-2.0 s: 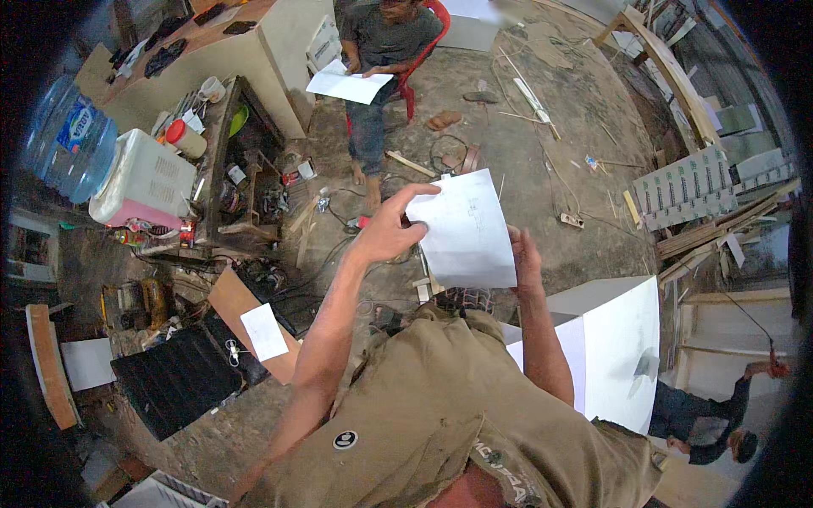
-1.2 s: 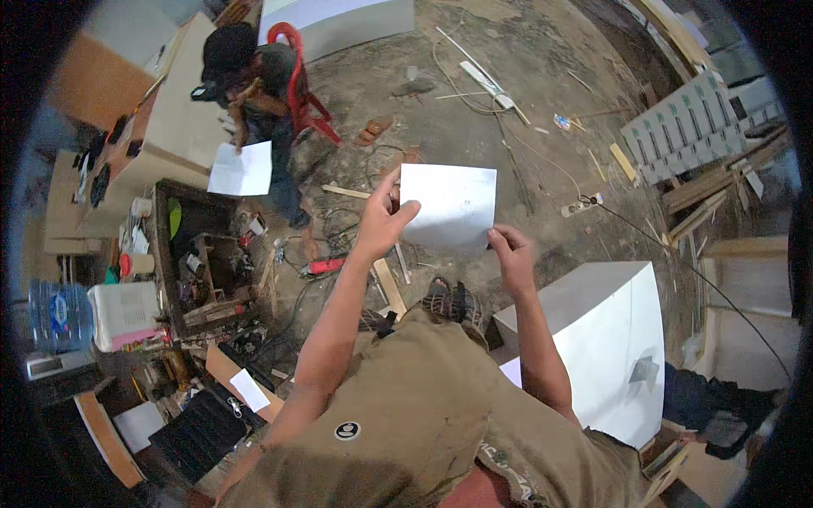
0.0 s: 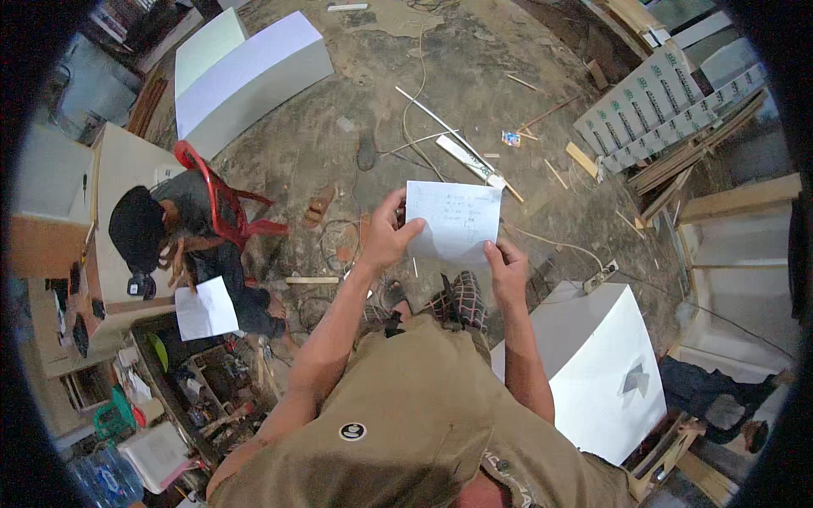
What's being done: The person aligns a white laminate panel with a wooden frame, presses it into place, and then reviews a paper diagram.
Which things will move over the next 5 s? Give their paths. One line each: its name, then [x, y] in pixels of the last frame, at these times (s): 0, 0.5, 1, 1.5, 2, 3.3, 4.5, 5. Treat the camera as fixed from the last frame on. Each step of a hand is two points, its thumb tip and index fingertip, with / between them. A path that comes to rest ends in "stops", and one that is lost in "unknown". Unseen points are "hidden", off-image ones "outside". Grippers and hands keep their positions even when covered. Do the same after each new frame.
white paper sheet with handwritten diagram: [452, 222] [466, 134] [485, 80] [446, 31] outside outside outside outside
left hand: [424, 221]/[418, 192] [445, 127]/[438, 114] [470, 69]/[465, 64] [431, 17]/[429, 16] outside outside outside outside
right hand: [487, 245]/[482, 244] [497, 144]/[491, 148] [511, 88]/[504, 94] [470, 43]/[466, 49] [413, 67]/[413, 72] [463, 17]/[459, 28] outside outside

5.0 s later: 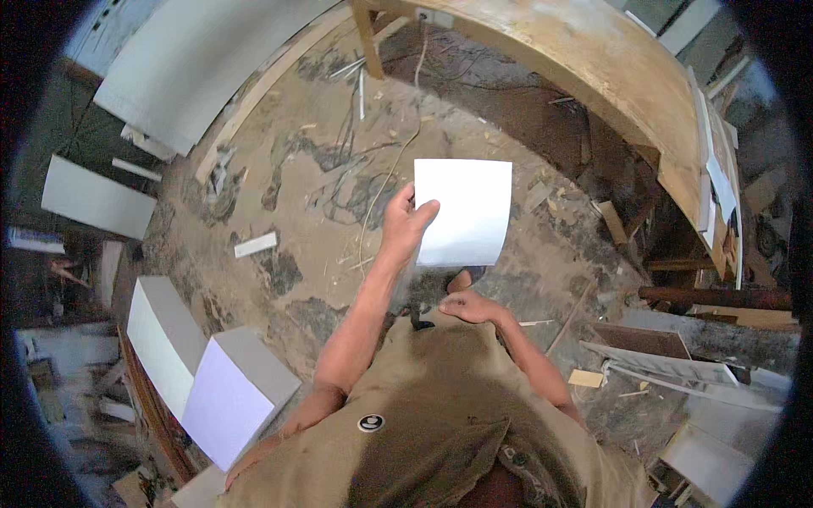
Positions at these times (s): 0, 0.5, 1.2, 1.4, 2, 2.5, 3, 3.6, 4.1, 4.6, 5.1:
white paper sheet with handwritten diagram: [464, 212] [568, 148] [608, 123] [612, 111] [627, 118] [621, 118] [629, 116] stops
left hand: [437, 203]/[435, 187] [550, 134]/[545, 122] [604, 107]/[601, 102] [610, 97]/[608, 94] [625, 105]/[623, 101] [618, 104]/[613, 95] [613, 103]/[612, 93] [614, 102]/[613, 96] [617, 107]/[614, 98] [613, 100]/[613, 97] [617, 106]/[614, 98]
right hand: [442, 310]/[442, 305] [548, 268]/[545, 264] [532, 296]/[529, 297] [559, 256]/[556, 257] [642, 146]/[642, 143] [648, 136]/[649, 133] [647, 142]/[647, 139] stops

